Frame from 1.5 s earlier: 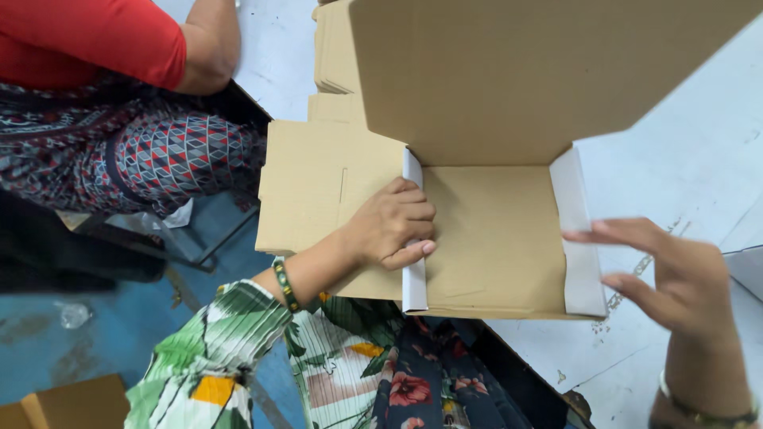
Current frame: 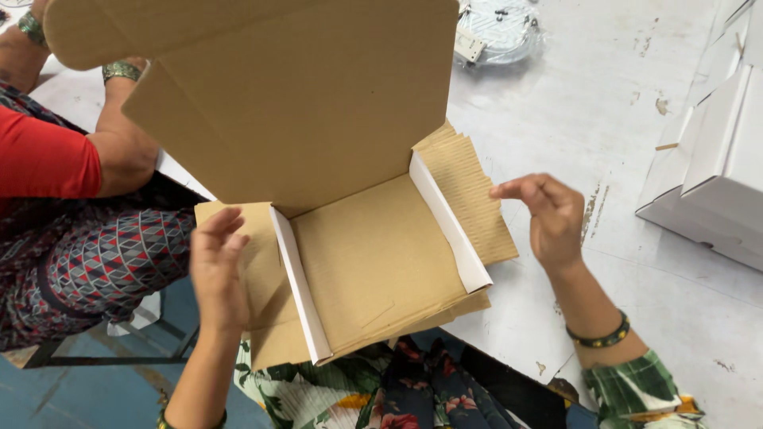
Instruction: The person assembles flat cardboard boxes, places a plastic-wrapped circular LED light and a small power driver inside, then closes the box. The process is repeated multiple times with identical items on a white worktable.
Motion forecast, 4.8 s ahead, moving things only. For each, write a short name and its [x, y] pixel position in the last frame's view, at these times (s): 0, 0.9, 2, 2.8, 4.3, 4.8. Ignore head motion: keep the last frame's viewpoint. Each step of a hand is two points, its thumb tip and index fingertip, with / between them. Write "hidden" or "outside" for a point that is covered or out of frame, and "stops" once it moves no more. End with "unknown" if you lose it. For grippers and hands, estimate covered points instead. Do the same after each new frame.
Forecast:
open cardboard box with white sides: [346, 185] [343, 177] [347, 181] [344, 184] [375, 173] [381, 173]
plastic-wrapped round LED light with driver: [496, 29] [496, 29] [505, 40] [545, 134] [363, 227] [396, 243]
left hand: [253, 241]/[239, 217] [290, 244]/[268, 214] [290, 232]/[270, 205] [286, 234]/[266, 208] [298, 202]/[288, 192] [301, 203]/[290, 194]
right hand: [523, 185]/[504, 192] [539, 26]/[558, 36] [526, 91]/[558, 53] [563, 178]/[569, 172] [435, 149]/[431, 157] [473, 217]/[454, 208]

